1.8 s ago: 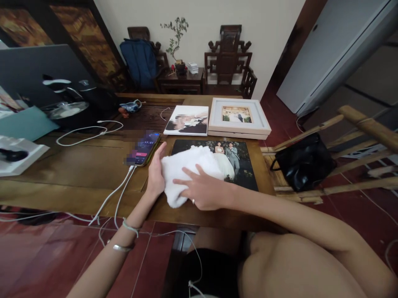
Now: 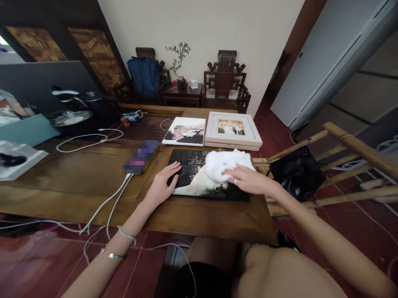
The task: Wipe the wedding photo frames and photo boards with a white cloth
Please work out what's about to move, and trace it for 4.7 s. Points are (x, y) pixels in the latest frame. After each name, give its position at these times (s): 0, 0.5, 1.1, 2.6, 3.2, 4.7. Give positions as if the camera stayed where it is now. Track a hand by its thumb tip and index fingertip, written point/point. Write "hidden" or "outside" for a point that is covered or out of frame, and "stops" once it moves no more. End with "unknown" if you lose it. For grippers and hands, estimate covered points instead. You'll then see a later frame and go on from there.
white cloth: (228, 165) (231, 169) (222, 155) (213, 186) (212, 166) (207, 156)
right hand: (230, 178)/(221, 178) (231, 184)/(223, 182) (222, 167)/(213, 166) (206, 213)/(202, 210) (207, 182)/(198, 181) (196, 168)/(192, 166)

